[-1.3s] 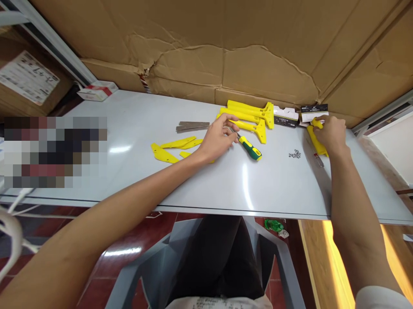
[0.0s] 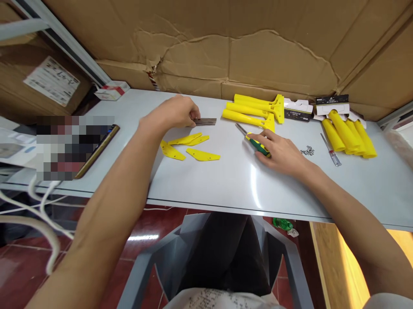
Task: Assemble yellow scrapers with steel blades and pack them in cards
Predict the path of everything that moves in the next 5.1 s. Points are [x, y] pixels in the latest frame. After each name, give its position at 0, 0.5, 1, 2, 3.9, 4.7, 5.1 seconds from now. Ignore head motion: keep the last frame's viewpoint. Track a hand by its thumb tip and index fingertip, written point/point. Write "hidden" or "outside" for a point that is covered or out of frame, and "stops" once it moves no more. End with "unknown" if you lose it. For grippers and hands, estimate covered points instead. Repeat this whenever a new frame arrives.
green and yellow screwdriver: [256, 143] [285, 118] [304, 120] [300, 121] [328, 127] [294, 126] [298, 121]
yellow scraper handle: [249, 120] [249, 120] [249, 120] [249, 120] [268, 151] [250, 171] [250, 171]
yellow clamp plate: [172, 152] [172, 152] [176, 164] [207, 147] [202, 140] [203, 140] [195, 138]
yellow clamp plate: [203, 155] [203, 155] [203, 155] [218, 153] hidden [216, 155] [193, 146]
yellow clamp plate: [185, 140] [185, 140] [185, 140] [207, 138] hidden [206, 143] [190, 142]
yellow clamp plate: [197, 141] [197, 141] [197, 141] [216, 140] [212, 140] [213, 139] [207, 138]
left hand: [194, 125]/[197, 121] [197, 125]/[202, 122] [165, 164]/[174, 160] [211, 159]/[222, 148] [251, 146]/[259, 144] [214, 156]/[213, 135] [200, 149]/[206, 141]
right hand: [258, 152]/[248, 136] [294, 115]/[298, 112] [317, 103]/[320, 111] [308, 106]/[313, 115] [331, 98]/[328, 111] [300, 110]/[299, 109] [309, 112]/[319, 112]

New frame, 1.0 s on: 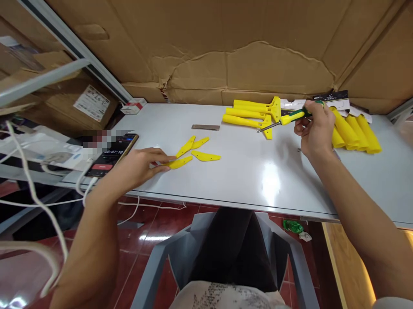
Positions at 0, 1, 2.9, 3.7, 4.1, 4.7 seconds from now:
green and yellow screwdriver: [292, 118] [290, 120] [323, 123] [288, 124] [293, 120] [294, 135]
yellow scraper handle: [248, 123] [248, 123] [262, 148] [246, 168] stops
yellow clamp plate: [180, 162] [205, 147] [203, 141] [204, 141] [196, 140] [199, 138]
yellow clamp plate: [206, 156] [218, 153] hidden [214, 153] [193, 146] [193, 146]
yellow clamp plate: [186, 146] [205, 139] hidden [206, 144] [192, 143] [188, 140]
yellow clamp plate: [199, 143] [215, 141] [211, 141] [214, 141] [209, 140] [209, 140]
left hand: [173, 163]/[181, 160] [212, 159]/[222, 149] [246, 145]/[255, 143] [216, 155]/[215, 137] [202, 149]/[209, 143] [212, 129]/[211, 125]
right hand: [307, 101]/[311, 108] [300, 105]/[306, 113] [325, 95]/[323, 108] [294, 108]/[293, 108] [305, 109]/[314, 109] [288, 121]/[295, 118]

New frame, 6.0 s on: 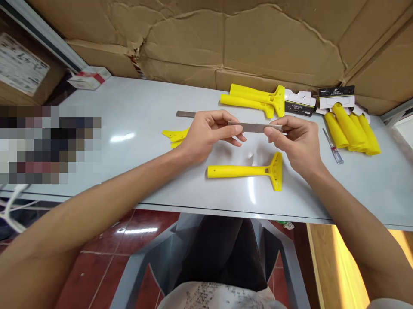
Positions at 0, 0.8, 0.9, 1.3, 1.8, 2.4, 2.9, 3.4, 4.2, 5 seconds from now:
yellow scraper handle: [247, 171] [247, 171] [247, 171] [247, 171] [247, 171] [247, 171] [247, 171] [247, 171] [244, 132] [242, 129]
steel blade: [254, 128] [259, 129] [262, 130] [265, 141] [260, 139] [259, 136] [258, 135] [273, 113] [313, 99] [276, 123]
left hand: [248, 129]/[239, 130] [250, 131]/[240, 133] [251, 134]/[242, 136] [261, 145]/[255, 158] [258, 147]/[249, 151] [252, 142]/[250, 143] [248, 131]/[244, 140] [246, 138]/[247, 131] [234, 137]/[244, 129] [233, 134]/[242, 126]
right hand: [263, 129]/[267, 133] [273, 129]/[273, 138] [270, 136]/[272, 135] [263, 141]/[274, 143] [266, 139]/[265, 138] [262, 138]/[269, 135] [261, 140]/[271, 140] [272, 127]/[277, 123] [301, 110]/[309, 95] [268, 130]/[275, 123]

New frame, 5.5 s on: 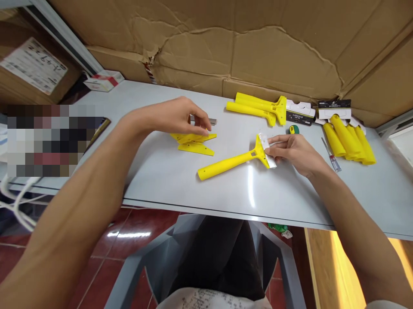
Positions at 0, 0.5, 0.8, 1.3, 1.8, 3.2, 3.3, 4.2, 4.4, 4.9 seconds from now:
yellow clamp plate: [192, 137] [197, 135] [199, 134] [224, 124] [258, 149] [273, 158] [272, 155] [266, 149] stops
left hand: [211, 134]/[209, 133] [203, 142]/[205, 130] [200, 140]/[206, 129] [220, 130]/[229, 125] [248, 146]/[260, 137] [256, 158]/[257, 130] [254, 161]/[252, 138] [256, 156]/[257, 143] [256, 162]/[241, 167] [257, 169]/[247, 169]
right hand: [263, 152]/[265, 146] [257, 155]/[270, 143] [259, 156]/[262, 145] [261, 160]/[261, 156] [259, 144]/[268, 156] [256, 155]/[263, 158] [256, 156]/[261, 156] [255, 154]/[260, 152] [250, 157]/[259, 155] [251, 157]/[259, 156]

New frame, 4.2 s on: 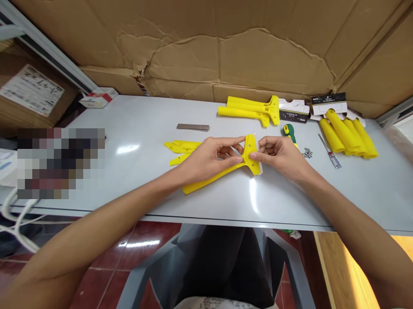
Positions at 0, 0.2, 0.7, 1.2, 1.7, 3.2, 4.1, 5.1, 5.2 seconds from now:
yellow scraper handle: [219, 174] [222, 168] [221, 167] [217, 169] [216, 170] [226, 147] [213, 161] stops
steel blade: [257, 154] [254, 153] [252, 156] [254, 154] [252, 151] [267, 148] [255, 178] stops
yellow clamp plate: [252, 154] [248, 155] [246, 158] [246, 155] [244, 152] [258, 149] [248, 178] stops
left hand: [248, 160]/[250, 146] [248, 166]/[234, 172] [249, 174]/[239, 175] [252, 169]/[242, 173] [247, 165]/[240, 170] [246, 150]/[247, 149] [239, 175]/[239, 178] stops
right hand: [247, 158]/[254, 155] [241, 162]/[253, 159] [240, 162]/[252, 160] [244, 156]/[251, 156] [249, 154]/[252, 153] [333, 102]/[337, 106] [300, 154]/[297, 153] [253, 158]/[249, 164] [253, 159]/[249, 163]

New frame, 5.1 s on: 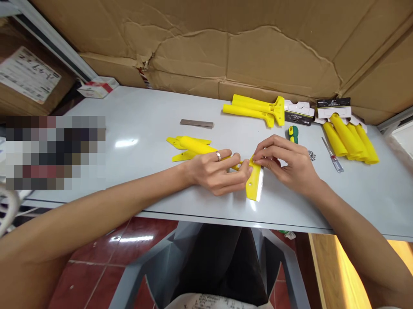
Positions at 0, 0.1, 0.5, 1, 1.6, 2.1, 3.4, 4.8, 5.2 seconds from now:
yellow scraper handle: [216, 156] [216, 157] [217, 160] [218, 157] [215, 159] [215, 167] stops
steel blade: [260, 182] [261, 181] [263, 182] [261, 155] [253, 147] stops
yellow clamp plate: [253, 181] [254, 180] [256, 182] [252, 157] [245, 148] stops
left hand: [244, 174]/[244, 179] [244, 173]/[243, 178] [246, 175]/[244, 179] [248, 164]/[249, 160] [245, 155]/[240, 163] [249, 152]/[242, 156] [251, 156]/[247, 159] [247, 156]/[244, 157] [246, 155]/[243, 155]
right hand: [259, 158]/[255, 164] [259, 159]/[255, 163] [257, 162]/[254, 166] [263, 159]/[252, 157] [248, 171]/[247, 167] [248, 164]/[250, 161] [251, 156]/[255, 155] [309, 146]/[316, 147] [309, 149]/[310, 147]

